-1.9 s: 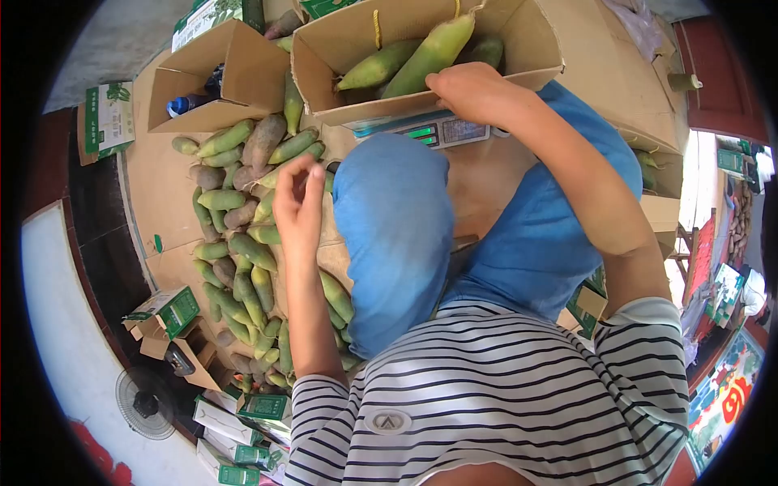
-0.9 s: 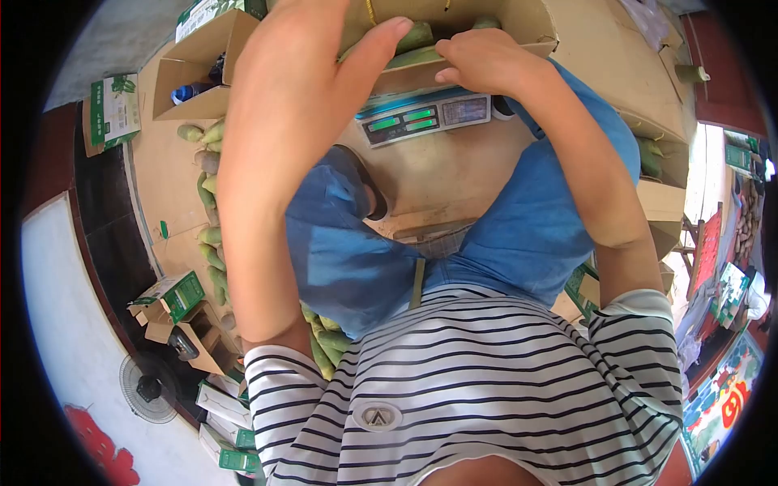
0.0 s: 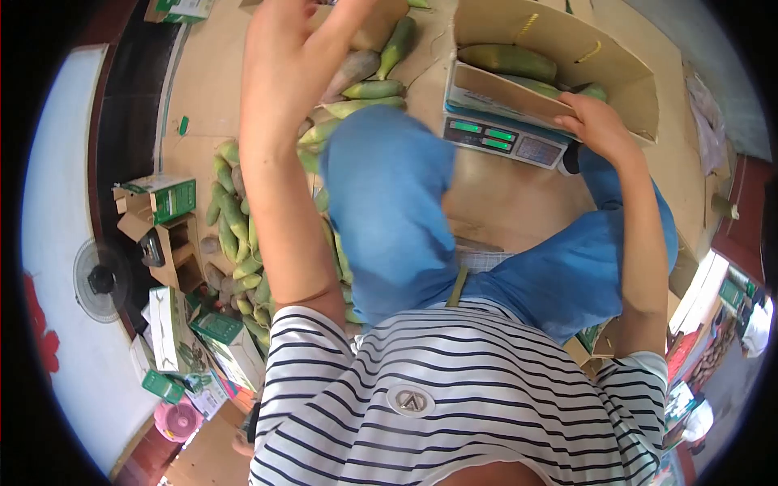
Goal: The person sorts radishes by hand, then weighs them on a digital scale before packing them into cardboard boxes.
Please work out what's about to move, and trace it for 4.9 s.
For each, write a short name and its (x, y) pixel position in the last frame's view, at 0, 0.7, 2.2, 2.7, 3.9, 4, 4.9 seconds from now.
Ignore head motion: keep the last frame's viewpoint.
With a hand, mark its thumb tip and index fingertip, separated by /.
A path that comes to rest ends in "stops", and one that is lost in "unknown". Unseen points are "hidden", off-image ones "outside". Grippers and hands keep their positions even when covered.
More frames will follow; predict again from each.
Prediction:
cardboard box with yellow handles: (550, 75) (530, 62) (573, 64) (586, 77) (587, 71) (587, 72) (579, 73)
long green radish: hidden (343, 244) (593, 78) (569, 75) stops
left hand: outside (341, 202)/(325, 186) (624, 132)/(630, 85) (531, 122)/(537, 94) (537, 115)/(534, 97) stops
right hand: (561, 118)/(565, 106) (553, 115)/(554, 104) (557, 123)/(560, 115) (554, 124)/(560, 111) (553, 117)/(550, 109) (559, 117)/(556, 110) (615, 190)/(629, 175)

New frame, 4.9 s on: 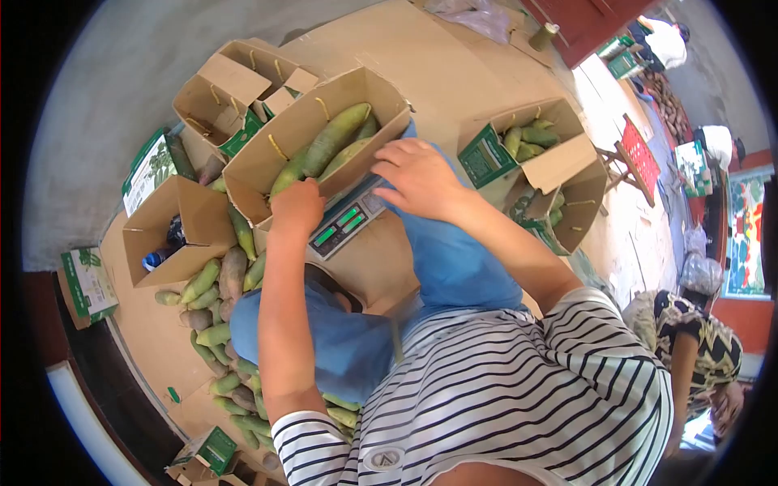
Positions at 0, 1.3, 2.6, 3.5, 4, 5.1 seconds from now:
cardboard box with yellow handles: hidden (579, 145) (319, 50) (315, 47) (321, 43) (326, 49)
left hand: (321, 201)/(309, 193) (334, 192)/(319, 184) (333, 181)/(332, 177) stops
right hand: (382, 188)/(380, 168) (596, 142)/(625, 125) (332, 70)/(319, 68) (359, 51)/(359, 48) (339, 56)/(349, 51) (363, 143)/(363, 131)

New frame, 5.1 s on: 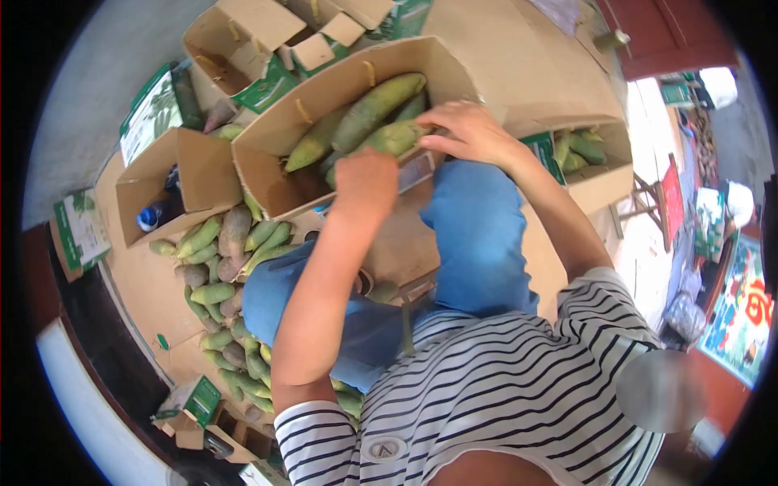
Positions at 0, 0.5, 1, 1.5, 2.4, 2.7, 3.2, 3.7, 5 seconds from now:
cardboard box with yellow handles: (355, 125) (350, 121) (350, 121) (351, 123) (354, 137) (354, 134) (346, 120) (477, 123) (569, 239)
cardboard box with yellow handles: hidden (722, 251) (657, 190) (673, 93) (475, 13) (479, 19) stops
left hand: (378, 172)/(375, 168) (390, 172)/(378, 167) (392, 174)/(380, 168) (387, 173)/(378, 168) (382, 174)/(379, 169) (379, 176)/(375, 171) (334, 201)/(329, 191) (487, 182)/(488, 170) (319, 213)/(309, 206)
right hand: (424, 146)/(423, 124) (423, 156)/(426, 129) (680, 191)/(685, 199) (675, 95)/(677, 98) (488, 38)/(487, 35) (462, 53)/(467, 48) (454, 74)/(464, 76) (584, 141)/(588, 139) (503, 277)/(517, 283)

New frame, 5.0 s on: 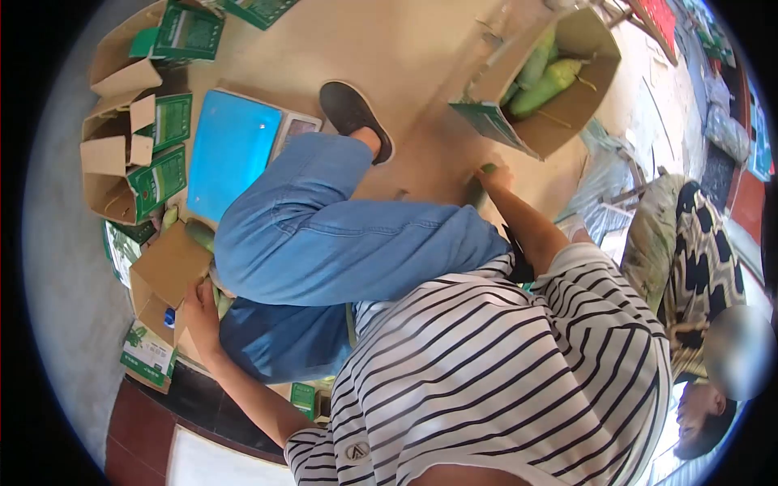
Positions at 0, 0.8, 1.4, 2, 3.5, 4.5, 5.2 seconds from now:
cardboard box with yellow handles: (258, 11) (258, 11) (258, 11) outside (173, 174) (178, 156) (178, 156)
cardboard box with yellow handles: hidden hidden hidden (110, 275) (110, 275) outside (149, 21)
thick green radish: (484, 177) (185, 170) hidden hidden hidden hidden hidden
right hand: (473, 172)/(496, 169) (183, 150)/(183, 100) (139, 259)/(130, 233) (222, 27)/(221, 15) (193, 149)/(178, 146) outside (124, 164)/(119, 142)

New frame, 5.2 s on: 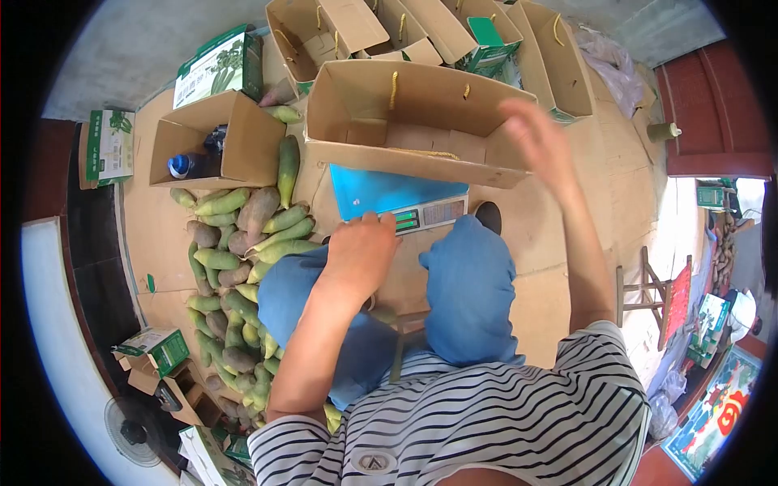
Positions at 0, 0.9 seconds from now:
right hand: (511, 122)/(511, 101) (451, 189)/(442, 174)

